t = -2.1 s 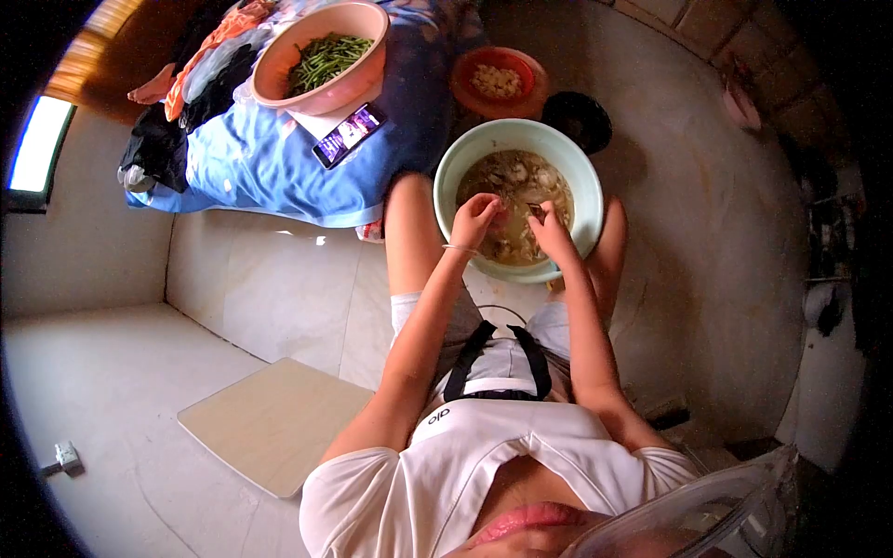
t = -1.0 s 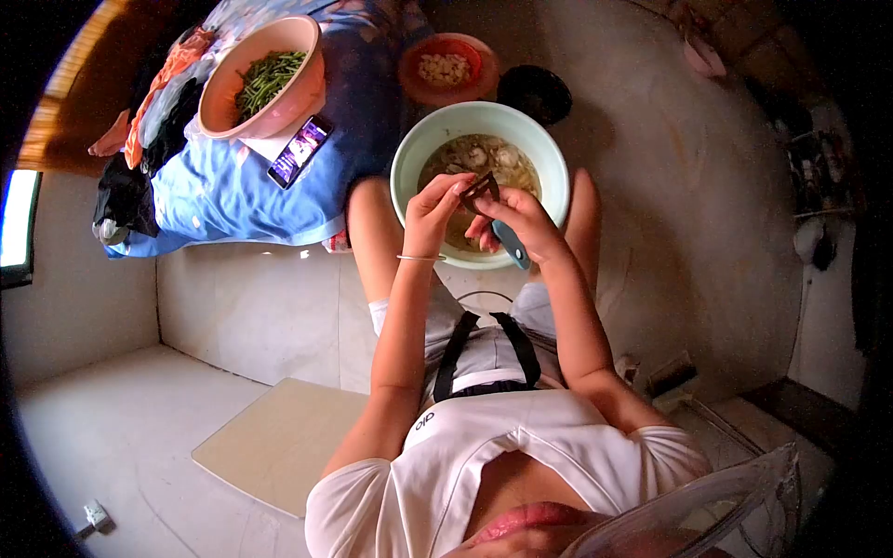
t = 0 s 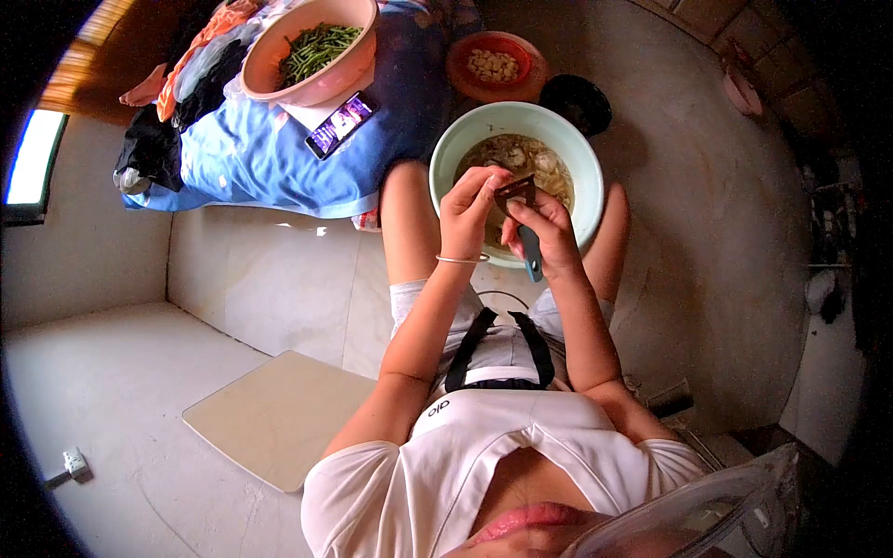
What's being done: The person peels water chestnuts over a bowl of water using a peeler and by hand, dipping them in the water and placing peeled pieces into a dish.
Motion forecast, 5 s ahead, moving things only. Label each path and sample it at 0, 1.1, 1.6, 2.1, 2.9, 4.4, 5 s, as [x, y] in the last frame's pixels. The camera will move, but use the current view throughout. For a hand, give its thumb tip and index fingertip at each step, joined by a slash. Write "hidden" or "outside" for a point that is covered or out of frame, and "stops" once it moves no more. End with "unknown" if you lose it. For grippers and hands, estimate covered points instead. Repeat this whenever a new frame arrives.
peeler with teal handle: [525, 223] [532, 224] [534, 225] [535, 219] [514, 202] [520, 200] [521, 196]
small pale water chestnut: [501, 186] [513, 181] [509, 187] [474, 164] [488, 169] [498, 179] [499, 180]
left hand: [496, 177]/[505, 176] [496, 174]/[516, 172] [498, 181]/[510, 178] [460, 161]/[467, 155] [476, 167]/[486, 164] [486, 176]/[497, 172] [487, 177]/[497, 173]
right hand: [516, 199]/[506, 197] [524, 200]/[512, 194] [525, 206]/[514, 201] [523, 198]/[519, 198] [521, 203]/[522, 191] [518, 202]/[526, 198] [517, 196]/[520, 190]

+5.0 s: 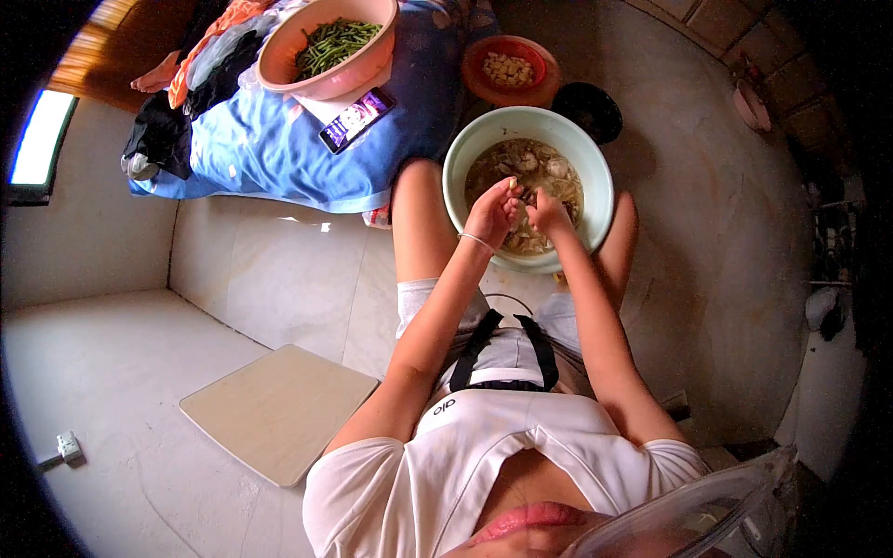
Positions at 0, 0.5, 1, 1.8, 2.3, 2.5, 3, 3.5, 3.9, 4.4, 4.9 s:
peeler with teal handle: [532, 201] [529, 202] [528, 209] [554, 195] [553, 203] [550, 205] [549, 207] [558, 204] [563, 203] stops
small pale water chestnut: [512, 183] [517, 186] [516, 187] [526, 184] [531, 184] [530, 185] [531, 186] [535, 185] [544, 185] [550, 188] [539, 193]
left hand: [500, 180]/[510, 176] [503, 181]/[513, 180] [505, 182]/[515, 182] [517, 176]/[518, 172] [522, 188]/[523, 180] [519, 190]/[521, 183] [519, 192]/[522, 181] [519, 192]/[521, 180] [522, 196]/[523, 184] [511, 189]/[511, 177] [518, 187]/[518, 178]
right hand: [528, 200]/[531, 194] [529, 204]/[530, 193] [527, 210]/[528, 198] [529, 188]/[533, 172] [539, 194]/[541, 175] [539, 194]/[540, 177] [545, 203]/[537, 178] [538, 189]/[536, 182] [542, 186]/[538, 184] [555, 184]/[545, 184] [543, 191]/[544, 182]

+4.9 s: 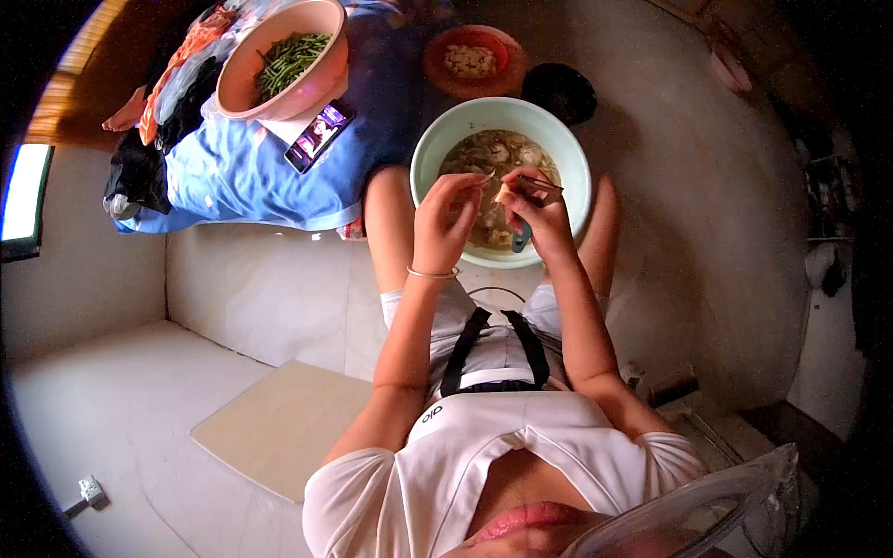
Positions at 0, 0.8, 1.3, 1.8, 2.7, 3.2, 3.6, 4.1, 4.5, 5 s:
left hand: [478, 189]/[477, 180] [487, 202]/[487, 193] [487, 199]/[486, 190] [480, 199]/[477, 185] [479, 193]/[477, 185] [470, 193]/[468, 182] [464, 188]/[464, 178] [456, 179]/[456, 172] [476, 213]/[476, 214] [484, 183]/[498, 174]

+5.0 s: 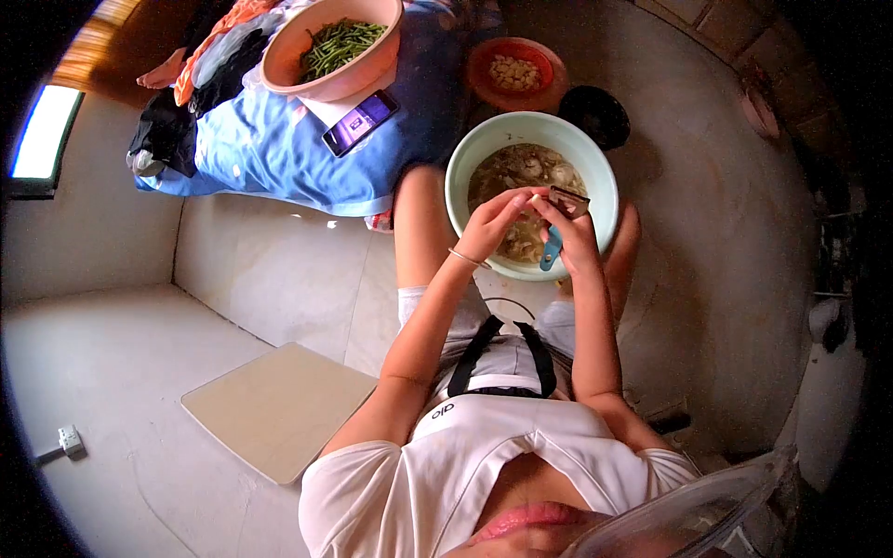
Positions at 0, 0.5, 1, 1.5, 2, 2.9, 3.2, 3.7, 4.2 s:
peeler with teal handle: [560, 223] [548, 222] [550, 222] [551, 221] [560, 222] [582, 205] [579, 208] [566, 211] [555, 210]
small pale water chestnut: [532, 198] [510, 194] [513, 198] [531, 193] hidden hidden hidden hidden hidden
left hand: [523, 194]/[536, 187] [499, 186]/[509, 184] [504, 194]/[509, 195] [530, 196]/[528, 185] [523, 67]/[518, 64] [523, 197]/[524, 193] [508, 210]/[510, 204] [536, 201]/[532, 196] [529, 183]/[531, 185]
right hand: [542, 199]/[538, 191] [528, 203]/[533, 204] [522, 233]/[528, 231] [556, 222]/[552, 213] [546, 212]/[544, 218] [577, 191]/[572, 178] [573, 193]/[568, 181] [554, 195]/[555, 189] [537, 198]/[547, 201]

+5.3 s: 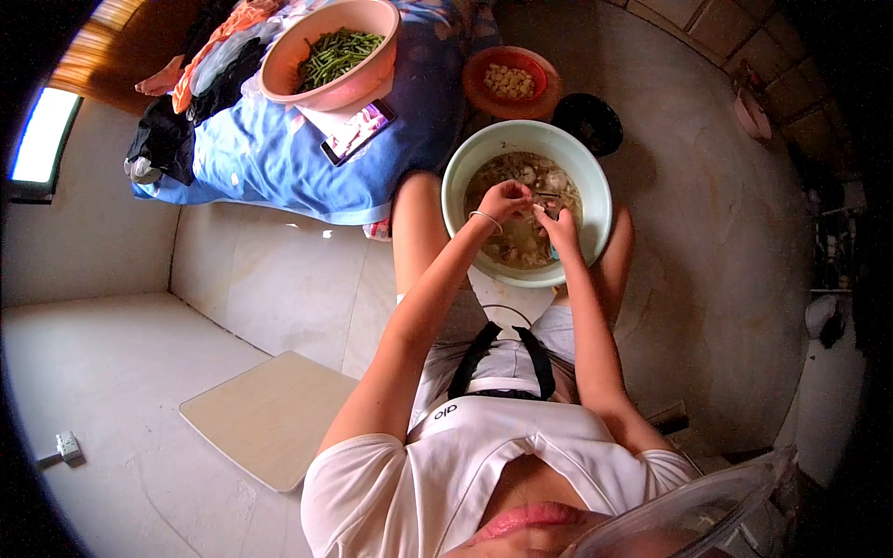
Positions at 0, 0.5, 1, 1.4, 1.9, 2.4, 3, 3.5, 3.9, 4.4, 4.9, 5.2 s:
peeler with teal handle: [550, 215] [549, 213] [556, 222] [564, 221] [564, 224] [562, 224] [557, 227] [551, 222] [541, 225] [535, 228] [534, 239] [532, 243]
small pale water chestnut: [536, 204] [534, 205] [542, 201] [550, 204] [550, 206] [539, 212] [542, 208] [498, 186] [498, 194] [506, 202] [508, 204] [510, 209]
left hand: [529, 194]/[527, 192] [527, 195]/[521, 189] [535, 198]/[537, 196] [516, 211]/[515, 207] [503, 219]/[501, 219] [512, 219]/[513, 201] [536, 207]/[535, 201] [492, 182]/[504, 171] [486, 184]/[503, 180] [506, 196]/[520, 190] [507, 194]/[520, 198] [507, 194]/[515, 200]
right hand: [533, 203]/[543, 209] [532, 205]/[535, 208] [544, 198]/[538, 194] [554, 197]/[554, 194] [551, 200]/[551, 201] [546, 203]/[544, 203] [549, 202]/[546, 204] [548, 207]/[541, 209] [533, 211]/[527, 210] [524, 212]/[516, 211] [524, 217]/[514, 219] [525, 219]/[514, 229]

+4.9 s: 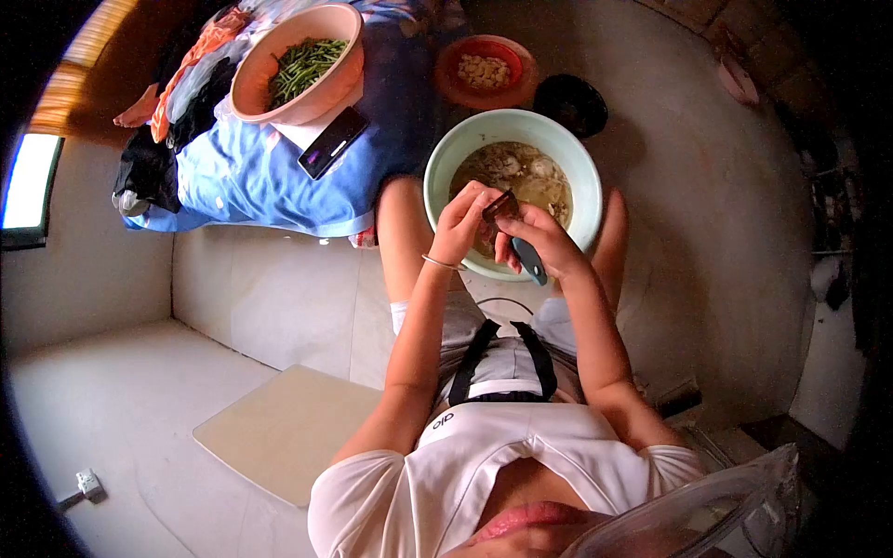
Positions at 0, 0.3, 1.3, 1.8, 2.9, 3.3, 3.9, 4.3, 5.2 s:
peeler with teal handle: [518, 237] [516, 241] [546, 230] [526, 233] [528, 247] [544, 234] [540, 229] [549, 217] [515, 237]
small pale water chestnut: [488, 202] [490, 208] [504, 181] [492, 196] [500, 201] [499, 201] [496, 199] [475, 191] [479, 201]
left hand: [485, 192]/[501, 195] [486, 192]/[495, 197] [504, 175]/[505, 181] [487, 175]/[491, 184] [487, 179]/[497, 184] [484, 178]/[491, 186] [482, 181]/[494, 189] [459, 173]/[474, 178] [471, 182]/[479, 190]
right hand: [504, 215]/[495, 218] [505, 218]/[496, 228] [541, 201]/[533, 215] [517, 203]/[504, 216] [520, 222]/[506, 226] [532, 213]/[524, 193] [521, 206]/[529, 186] [531, 198]/[539, 186] [501, 209]/[492, 223]

